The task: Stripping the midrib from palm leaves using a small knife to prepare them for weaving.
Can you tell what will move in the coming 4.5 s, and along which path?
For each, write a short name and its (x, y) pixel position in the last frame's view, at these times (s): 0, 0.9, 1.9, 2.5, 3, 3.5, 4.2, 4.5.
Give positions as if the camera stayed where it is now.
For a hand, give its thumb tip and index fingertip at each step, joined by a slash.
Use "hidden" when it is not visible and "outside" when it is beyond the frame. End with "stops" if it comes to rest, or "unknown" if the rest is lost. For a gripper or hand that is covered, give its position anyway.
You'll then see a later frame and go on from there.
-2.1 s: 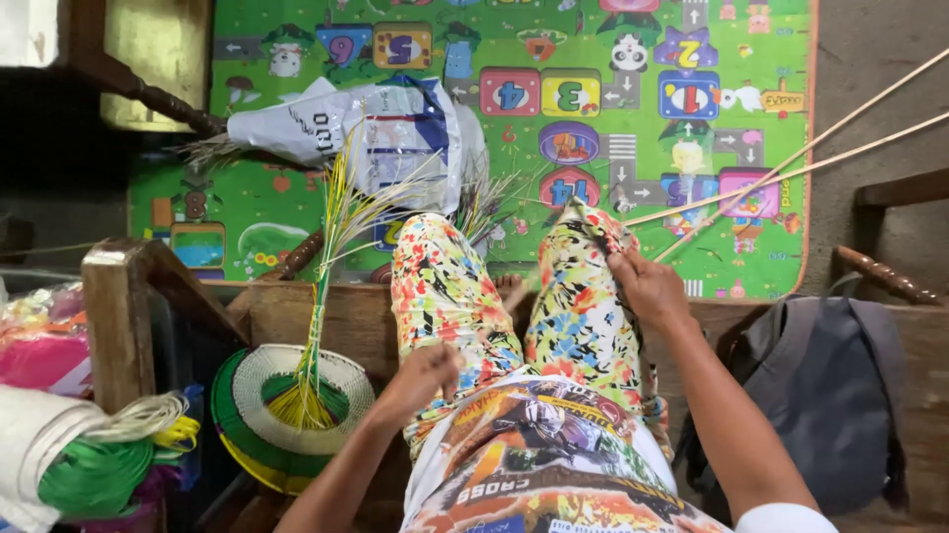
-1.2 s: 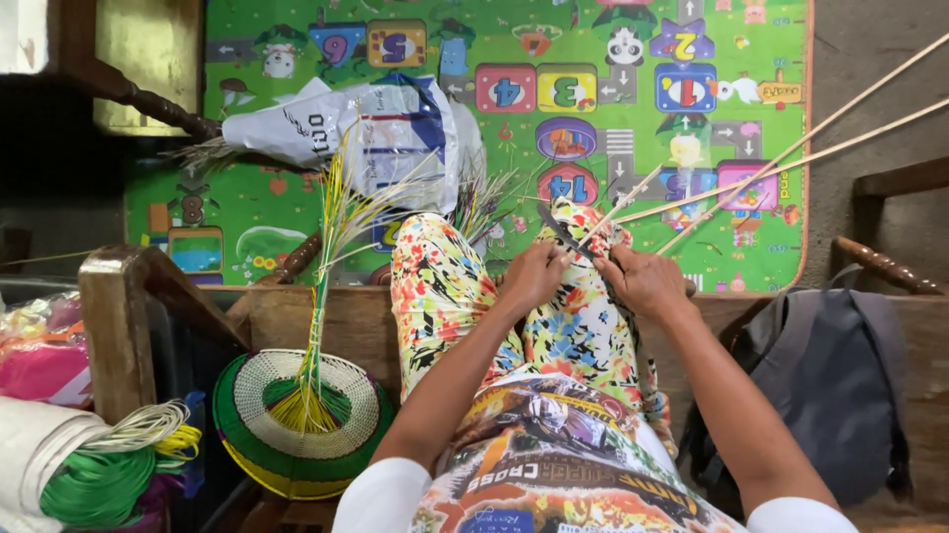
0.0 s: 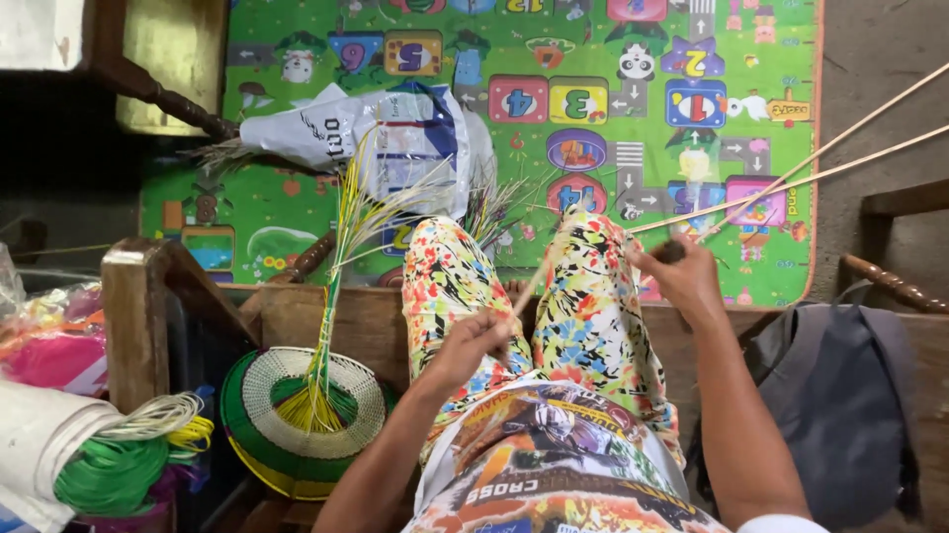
small curved dark knife: (670, 250) (691, 237) (596, 262) (593, 259) (598, 257) (603, 254) (686, 220) (609, 261)
short thin pale palm strip: (537, 278) (630, 248) (618, 229) (616, 229) (598, 247) (541, 301) (590, 267) (617, 228)
left hand: (507, 328)/(510, 335) (591, 288)/(584, 289) (583, 260)/(587, 269) (576, 262)/(577, 269) (558, 285)/(559, 293) (500, 337)/(496, 348) (544, 315)/(538, 331) (593, 257)/(581, 263)
right hand: (629, 256)/(652, 259) (654, 235)/(657, 230) (608, 273)/(633, 283) (605, 271)/(630, 283) (607, 269)/(632, 284) (608, 264)/(626, 280) (644, 224)/(658, 226) (615, 268)/(637, 281)

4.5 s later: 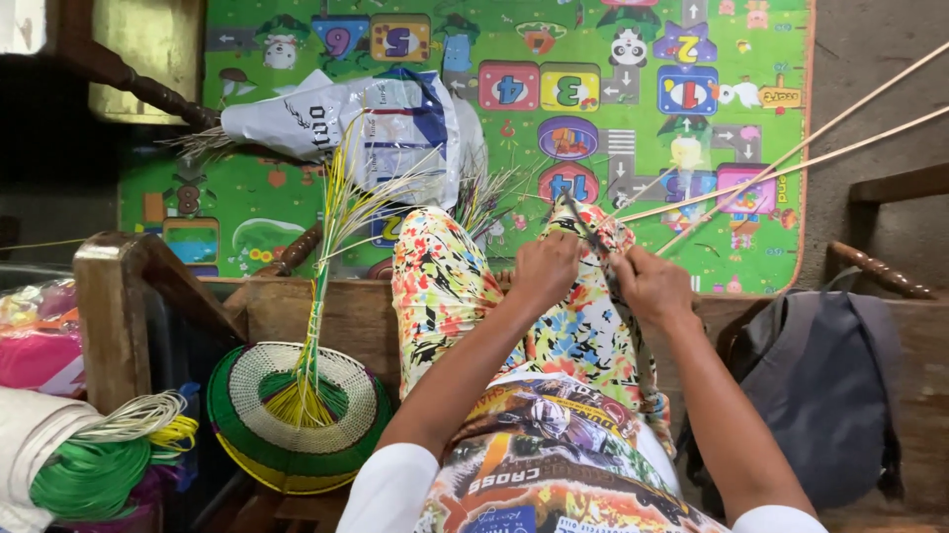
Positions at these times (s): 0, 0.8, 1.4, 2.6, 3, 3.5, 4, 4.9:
small curved dark knife: (601, 250) (594, 249) (603, 240) (668, 242) (590, 258) stops
short thin pale palm strip: (608, 218) (592, 232) (513, 292) (600, 230) (615, 222) (589, 242) (535, 287) (610, 223)
left hand: (584, 246)/(572, 253) (555, 274)/(539, 289) (467, 347)/(458, 357) (556, 273)/(566, 279) (571, 259)/(576, 263) (542, 279)/(552, 283) (486, 323)/(498, 326) (572, 262)/(572, 265)
right hand: (606, 257)/(628, 271) (601, 260)/(621, 272) (612, 255)/(621, 259) (645, 229)/(646, 256) (600, 267)/(626, 272) (602, 266)/(629, 275) stops

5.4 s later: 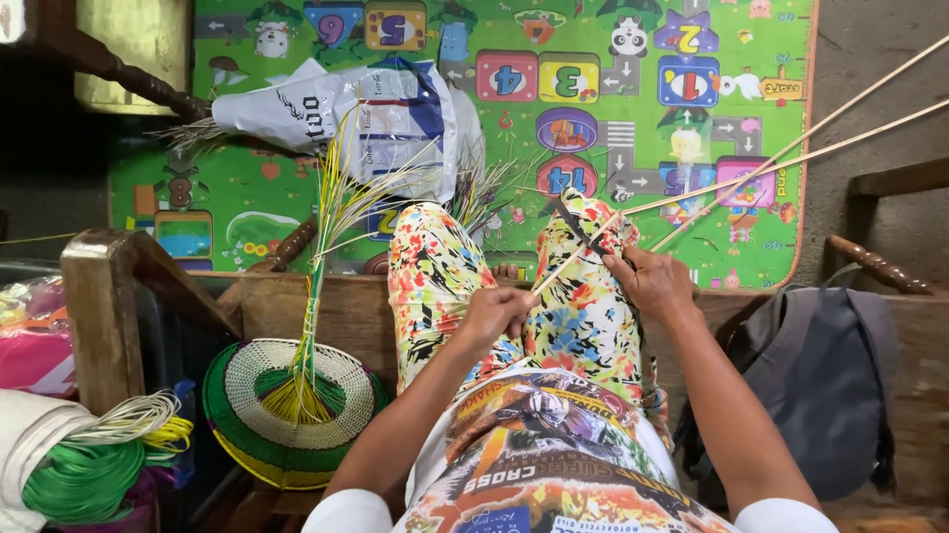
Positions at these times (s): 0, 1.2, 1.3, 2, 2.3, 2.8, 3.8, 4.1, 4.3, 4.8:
small curved dark knife: (595, 247) (617, 262) (615, 262) (592, 251) (594, 248) (595, 247) (595, 248) (596, 247) (601, 245) (595, 251)
short thin pale palm strip: (572, 256) (526, 227) (552, 235) (604, 224) (591, 236) (559, 262) (588, 236) (560, 261) (533, 265) (602, 227)
left hand: (532, 300)/(532, 300) (560, 253)/(566, 240) (550, 247)/(565, 243) (575, 247)/(577, 250) (559, 260)/(563, 263) (514, 295)/(519, 295) (562, 269)/(563, 270) (527, 296)/(531, 296) (502, 307)/(504, 306) (578, 266)/(575, 268)
right hand: (606, 260)/(629, 274) (579, 267)/(587, 285) (582, 272)/(589, 285) (603, 261)/(624, 272) (603, 262)/(627, 273) (602, 260)/(624, 278) (606, 260)/(629, 275) (605, 261)/(627, 277) (609, 258)/(626, 273) (604, 264)/(627, 278)

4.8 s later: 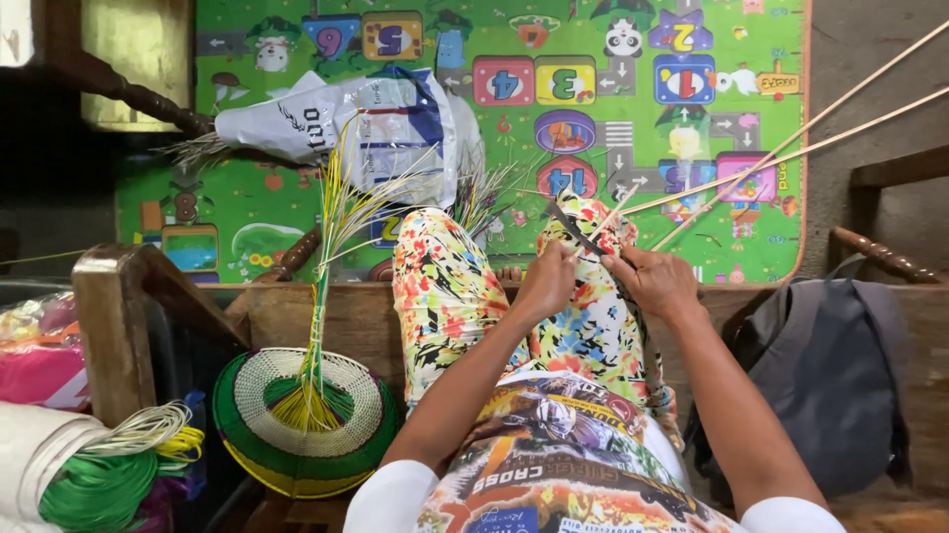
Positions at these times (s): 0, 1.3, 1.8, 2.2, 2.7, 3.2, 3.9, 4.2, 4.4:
small curved dark knife: (596, 249) (596, 248) (595, 250) (603, 242) (599, 249) (600, 241) (648, 231) (634, 237) (657, 236)
short thin pale palm strip: (602, 225) (597, 229) (571, 256) (541, 288) (593, 237) (557, 275) (563, 284) (573, 268) (582, 262)
left hand: (580, 265)/(576, 267) (570, 284)/(571, 272) (543, 318)/(543, 307) (527, 329)/(526, 331) (568, 269)/(567, 270) (524, 313)/(529, 314) (527, 336)/(528, 336) (562, 284)/(571, 276) (561, 283)/(570, 274)
right hand: (605, 262)/(629, 274) (607, 263)/(633, 273) (607, 264)/(629, 275) (609, 255)/(628, 272) (610, 263)/(633, 274) (607, 255)/(628, 275) (596, 245)/(604, 233) (582, 259)/(589, 245) (603, 248)/(607, 238)

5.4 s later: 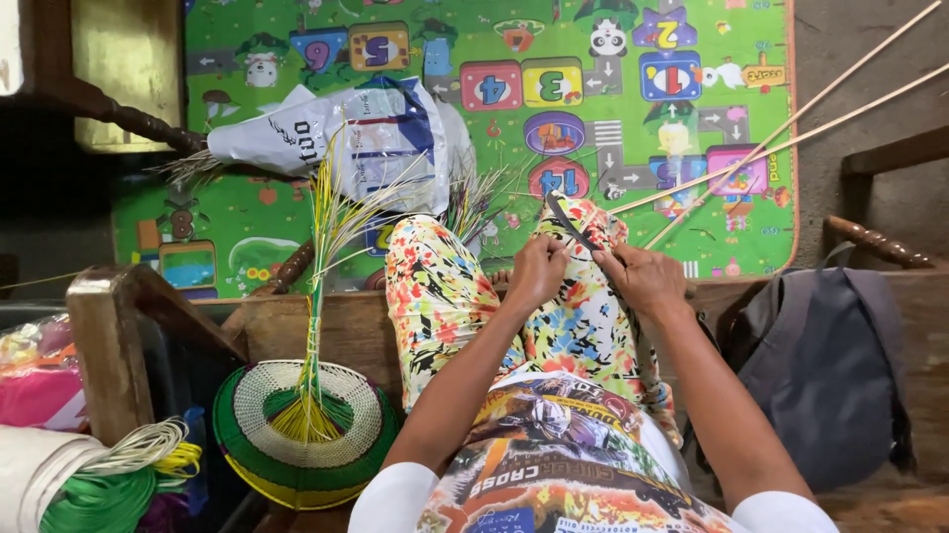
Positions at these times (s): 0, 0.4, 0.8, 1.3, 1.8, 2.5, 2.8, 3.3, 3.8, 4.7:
small curved dark knife: (590, 246) (587, 248) (589, 244) (590, 248) (588, 245) (641, 230) (637, 237) (662, 243) (595, 278) (587, 278)
short thin pale palm strip: (584, 225) (576, 243) (577, 235) (584, 231) (568, 245) (571, 271) (574, 265) (566, 268) (580, 289) (584, 296)
left hand: (570, 255)/(568, 253) (557, 270)/(558, 269) (562, 261)/(561, 262) (569, 257)/(568, 259) (548, 273)/(552, 272) (552, 297)/(557, 288) (569, 277)/(575, 284) (559, 277)/(577, 245) (575, 280)/(581, 275) (584, 286)/(573, 284)
right hand: (596, 255)/(623, 271) (597, 262)/(625, 274) (594, 256)/(617, 271) (601, 263)/(624, 272) (598, 258)/(620, 276) (588, 251)/(594, 236) (585, 261)/(589, 249) (653, 240)/(665, 214) (596, 298)/(608, 244) (600, 297)/(592, 266)

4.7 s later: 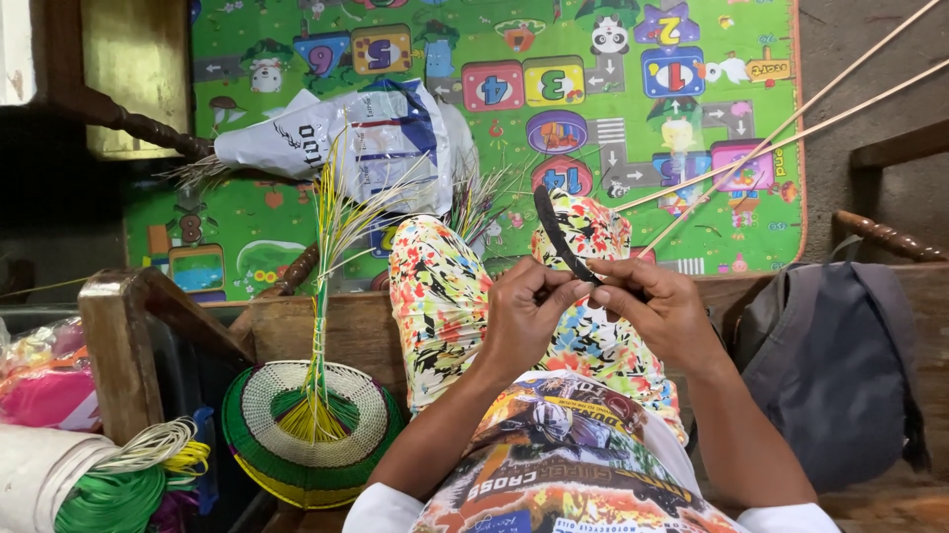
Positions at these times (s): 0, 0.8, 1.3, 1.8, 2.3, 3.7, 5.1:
small curved dark knife: (587, 275) (583, 276) (584, 276) (581, 276) (583, 276) (674, 263) hidden
short thin pale palm strip: (584, 293) (583, 293) (582, 294) (581, 295) (582, 293) (574, 260) (556, 283)
left hand: (585, 283)/(573, 282) (580, 285)/(567, 280) (581, 284)/(566, 281) (579, 284)/(568, 279) (581, 284)/(565, 281) (558, 270)/(566, 255) (511, 221)/(556, 259)
right hand: (600, 295)/(592, 264) (595, 296)/(588, 254) (595, 295)/(588, 266) (593, 298)/(588, 253) (594, 295)/(586, 266) (662, 251)/(658, 209) (578, 327)/(582, 317)

